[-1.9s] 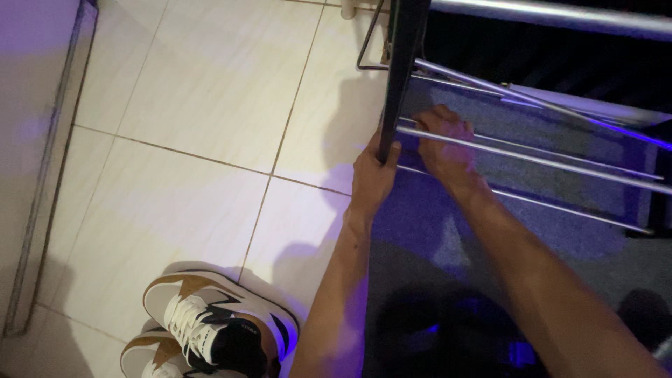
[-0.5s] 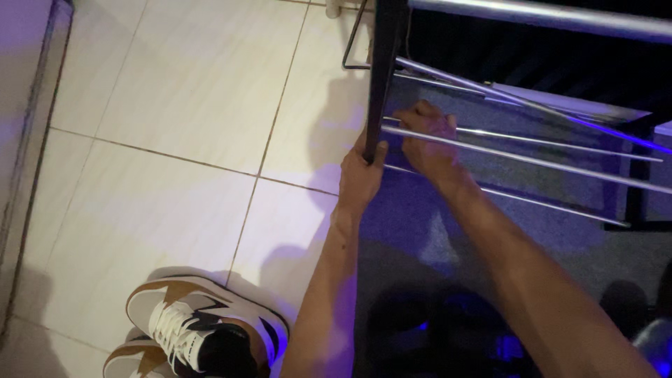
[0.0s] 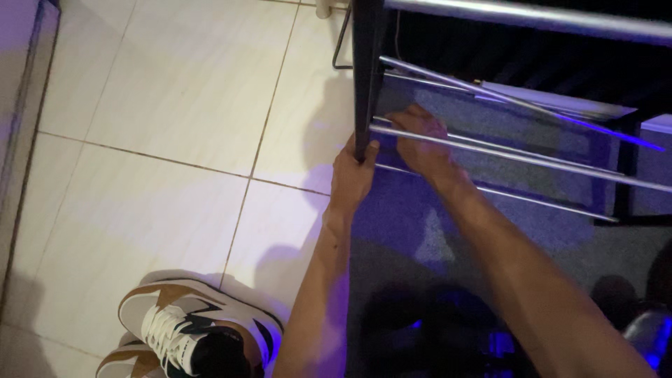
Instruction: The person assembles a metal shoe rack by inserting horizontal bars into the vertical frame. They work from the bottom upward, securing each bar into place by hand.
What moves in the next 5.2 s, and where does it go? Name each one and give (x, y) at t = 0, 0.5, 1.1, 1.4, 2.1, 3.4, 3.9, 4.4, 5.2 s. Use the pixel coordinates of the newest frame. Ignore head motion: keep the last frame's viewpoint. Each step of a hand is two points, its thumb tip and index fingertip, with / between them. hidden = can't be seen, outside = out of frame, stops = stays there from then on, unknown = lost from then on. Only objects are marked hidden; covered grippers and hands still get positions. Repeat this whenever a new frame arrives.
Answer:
black metal shoe rack: (494, 105) (495, 108) (492, 108) (492, 108) (489, 108) (497, 102) (511, 101) (563, 55) (563, 55)
left hand: (375, 142)/(367, 125) (376, 143)/(371, 131) (377, 143)/(368, 129) (376, 144)/(370, 131) (375, 144)/(370, 134) (377, 141)/(369, 127) (378, 146)/(370, 135) (374, 191)/(360, 165) (585, 156)/(607, 127)
right hand: (398, 125)/(389, 119) (395, 124)/(390, 119) (398, 125)/(389, 118) (395, 124)/(388, 121) (397, 124)/(390, 121) (397, 121)/(392, 117) (395, 126)/(394, 110) (491, 214)/(490, 200) (661, 149)/(642, 147)

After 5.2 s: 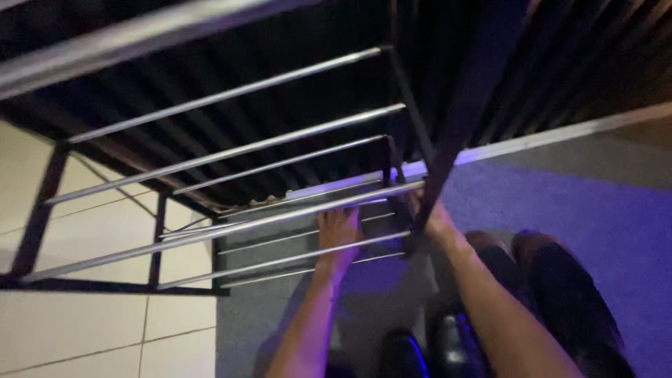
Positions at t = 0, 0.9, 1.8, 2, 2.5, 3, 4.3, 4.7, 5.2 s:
black metal shoe rack: (273, 178) (279, 176) (270, 184) (270, 183) (272, 182) (277, 185) (291, 171) (296, 176) (296, 171)
left hand: (353, 224)/(355, 201) (376, 190)/(374, 180) (371, 181)/(371, 179) (372, 181)/(372, 180) (372, 181)/(374, 180) (371, 184)/(370, 181) (189, 239)/(207, 232) (195, 244)/(205, 233) (187, 248)/(205, 231)
right hand: (411, 195)/(405, 197) (396, 201)/(390, 191) (392, 202)/(387, 191) (393, 202)/(388, 188) (392, 200)/(388, 189) (397, 203)/(389, 191) (386, 204)/(378, 199) (388, 206)/(384, 196) (399, 187)/(394, 179)

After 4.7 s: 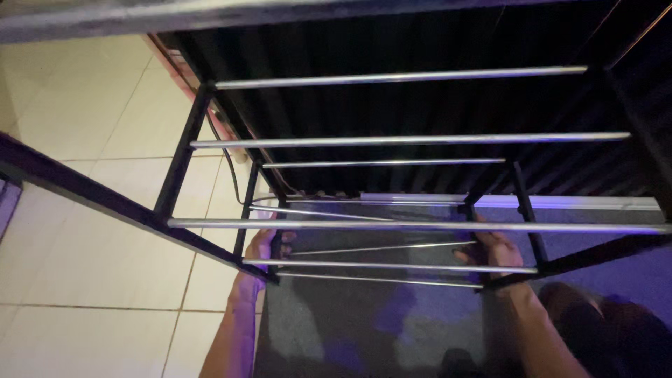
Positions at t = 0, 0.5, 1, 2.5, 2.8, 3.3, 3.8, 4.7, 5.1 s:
black metal shoe rack: (394, 176) (394, 172) (400, 178) (435, 137) (437, 126) (414, 97) (411, 93) (360, 98) (357, 99)
left hand: (274, 221)/(280, 212) (269, 224)/(281, 210) (275, 226)/(283, 214) (183, 135)/(196, 112) (178, 133)/(201, 114) (254, 182)/(255, 172) (252, 172)/(255, 160) (245, 173)/(249, 161) (249, 174)/(258, 164)
right hand: (479, 229)/(472, 217) (487, 211)/(479, 202) (487, 219)/(481, 205) (620, 112)/(601, 87) (632, 116)/(597, 107) (651, 237)/(621, 238) (301, 201)/(300, 184) (293, 172)/(281, 162) (281, 171)/(274, 165)

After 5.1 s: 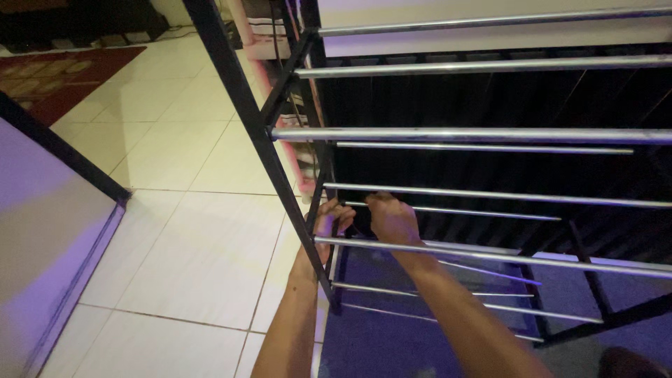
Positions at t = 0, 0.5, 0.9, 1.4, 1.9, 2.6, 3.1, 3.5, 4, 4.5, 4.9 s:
black metal shoe rack: (478, 155) (498, 152) (507, 153) (520, 149) (518, 155) (535, 167) (535, 167) (535, 167) (544, 170) (546, 170) (549, 170)
silver metal rod: (438, 261) (438, 261) (438, 261) (438, 261) (438, 261) (438, 261) (438, 261) (438, 261) (421, 260) (442, 252) (446, 251)
left hand: (340, 207)/(343, 201) (342, 208)/(347, 203) (343, 213)/(343, 204) (343, 211)/(341, 201) (345, 213)/(342, 202) (291, 336)/(286, 332) outside (562, 300)/(561, 307) (533, 283)/(528, 274) (575, 271)/(577, 277) (580, 271)/(583, 271)
right hand: (375, 205)/(369, 200) (555, 327)/(550, 329) (645, 235)/(624, 228) (586, 227)/(576, 215) (581, 234)/(569, 226) (629, 330)/(608, 324) outside (666, 338)/(655, 342) (615, 279)/(603, 279) (608, 275)/(595, 265) (608, 271)/(589, 262)

